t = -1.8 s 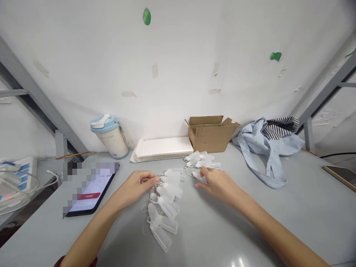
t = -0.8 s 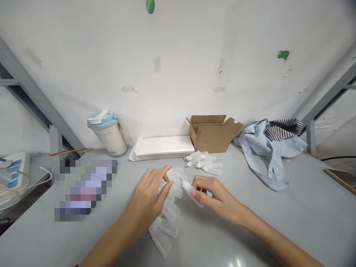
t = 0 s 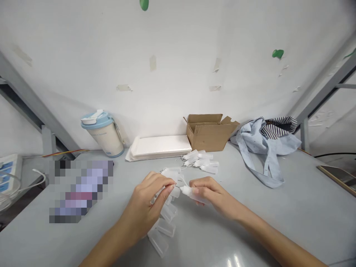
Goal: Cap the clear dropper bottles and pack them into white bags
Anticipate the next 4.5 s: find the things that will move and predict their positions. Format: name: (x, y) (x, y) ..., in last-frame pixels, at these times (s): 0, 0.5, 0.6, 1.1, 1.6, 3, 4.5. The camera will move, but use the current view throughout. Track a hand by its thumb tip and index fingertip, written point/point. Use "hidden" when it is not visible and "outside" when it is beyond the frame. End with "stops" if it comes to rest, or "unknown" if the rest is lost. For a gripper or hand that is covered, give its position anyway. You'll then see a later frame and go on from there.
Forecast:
clear dropper bottle: (195, 194) (197, 195) (197, 195) (197, 194) (198, 195) (193, 195) (176, 172)
left hand: (170, 186)/(176, 190) (172, 188)/(177, 195) (172, 188)/(177, 195) (173, 189)/(178, 198) (173, 189)/(177, 199) (173, 194)/(178, 197) (159, 179)/(165, 180)
right hand: (192, 189)/(202, 204) (194, 190)/(203, 206) (194, 190)/(202, 207) (195, 188)/(203, 206) (195, 189)/(204, 206) (188, 185)/(203, 202) (195, 167)/(203, 180)

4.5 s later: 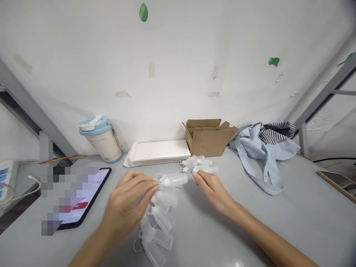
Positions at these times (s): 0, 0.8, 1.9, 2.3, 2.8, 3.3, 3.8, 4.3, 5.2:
clear dropper bottle: (175, 181) (160, 224) (163, 227) (163, 227) hidden hidden hidden hidden hidden
clear dropper bottle: (207, 171) (208, 176) (193, 193) (189, 195) (187, 197) (185, 198) (185, 199) (184, 202) (183, 202)
left hand: (157, 187)/(163, 188) (146, 212)/(148, 214) (164, 193)/(170, 187) (165, 191)/(169, 195) (169, 193)/(172, 201) (169, 195)/(172, 203) (169, 196)/(172, 205) (170, 199)/(173, 209) (169, 201)/(171, 208)
right hand: (194, 173)/(202, 188) (208, 179)/(207, 174) (187, 192)/(190, 196) (188, 187)/(191, 201) (188, 189)/(193, 204) (188, 190)/(192, 206) (186, 197)/(184, 203) (185, 199)/(182, 208) (185, 198)/(182, 208)

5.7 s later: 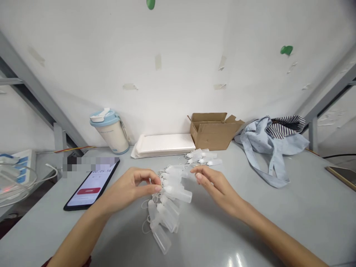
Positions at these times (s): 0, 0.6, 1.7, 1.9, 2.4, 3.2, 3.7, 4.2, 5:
clear dropper bottle: (179, 194) (169, 197) (173, 198) (173, 198) (173, 198) hidden hidden hidden hidden
clear dropper bottle: (203, 168) (203, 169) (193, 172) (193, 175) (193, 176) (193, 177) (195, 177) (193, 178) (193, 185)
left hand: (163, 187)/(161, 193) (157, 185)/(156, 194) (171, 181)/(177, 182) (171, 179)/(176, 180) (171, 179)/(176, 180) (171, 179)/(177, 181) (172, 179)/(178, 184) (172, 179)/(177, 184) (175, 188)/(179, 198)
right hand: (196, 175)/(191, 179) (206, 174)/(202, 169) (200, 176)/(192, 167) (199, 178)/(192, 170) (199, 179)/(191, 173) (200, 181)/(192, 173) (201, 181)/(194, 173) (200, 182)/(193, 174) (202, 186)/(192, 180)

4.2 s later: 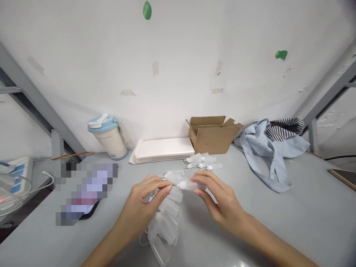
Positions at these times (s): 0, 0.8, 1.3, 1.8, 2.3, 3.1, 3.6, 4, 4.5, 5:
clear dropper bottle: (192, 185) (192, 192) (192, 187) (191, 194) (166, 209) (165, 216) (165, 216) (165, 216) hidden hidden
clear dropper bottle: hidden hidden hidden hidden hidden hidden (200, 165) (197, 170) (188, 186) (188, 186)
left hand: (171, 187)/(175, 192) (173, 197)/(178, 207) (171, 188)/(174, 195) (173, 192)/(174, 204) (156, 197)/(151, 208) (152, 174)/(150, 183) (154, 176)/(153, 185) (164, 178)/(164, 180) (172, 188)/(173, 199) (172, 189)/(175, 201)
right hand: (199, 189)/(191, 182) (202, 194)/(191, 187) (200, 190)/(191, 184) (197, 197)/(188, 191) (199, 179)/(194, 172) (201, 168)/(189, 160) (204, 167)/(194, 163) (202, 172)/(191, 167) (196, 189)/(183, 184) (196, 189)/(184, 183)

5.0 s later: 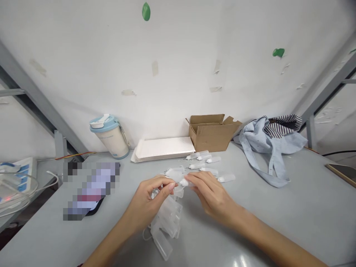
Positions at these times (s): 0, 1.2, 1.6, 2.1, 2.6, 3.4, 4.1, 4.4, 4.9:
clear dropper bottle: (189, 182) (188, 183) (186, 186) (186, 189) (185, 188) (187, 194) (188, 189) stops
left hand: (174, 185)/(176, 196) (174, 185)/(178, 194) (175, 190)/(180, 196) (175, 191)/(181, 195) (174, 188)/(176, 194) (176, 190)/(172, 205) (173, 182)/(174, 195) (176, 187)/(176, 197) (174, 185)/(173, 197)
right hand: (197, 185)/(184, 178) (200, 187)/(184, 180) (202, 191)/(182, 184) (199, 192)/(182, 185) (196, 192)/(182, 186) (195, 196)/(183, 192) (192, 194)/(183, 185) stops

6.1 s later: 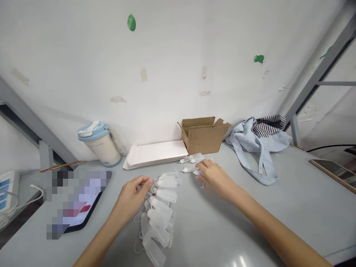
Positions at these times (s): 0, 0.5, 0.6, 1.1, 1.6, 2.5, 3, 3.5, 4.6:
clear dropper bottle: (191, 169) (190, 170) (189, 171) (184, 169) (179, 181) (179, 184) stops
left hand: (155, 178)/(155, 187) (153, 180)/(153, 173) (154, 180)/(154, 174) (159, 185)/(160, 177) (160, 186)/(163, 186) (164, 188)/(164, 203) (164, 189)/(165, 204) (165, 191)/(166, 204) (164, 195)/(167, 205)
right hand: (199, 175)/(197, 169) (195, 175)/(189, 171) (195, 174)/(189, 171) (192, 171)/(185, 167) (189, 173)/(183, 179) (188, 174)/(185, 188) (188, 173)/(188, 190) (188, 175)/(188, 192) (185, 183)/(183, 199)

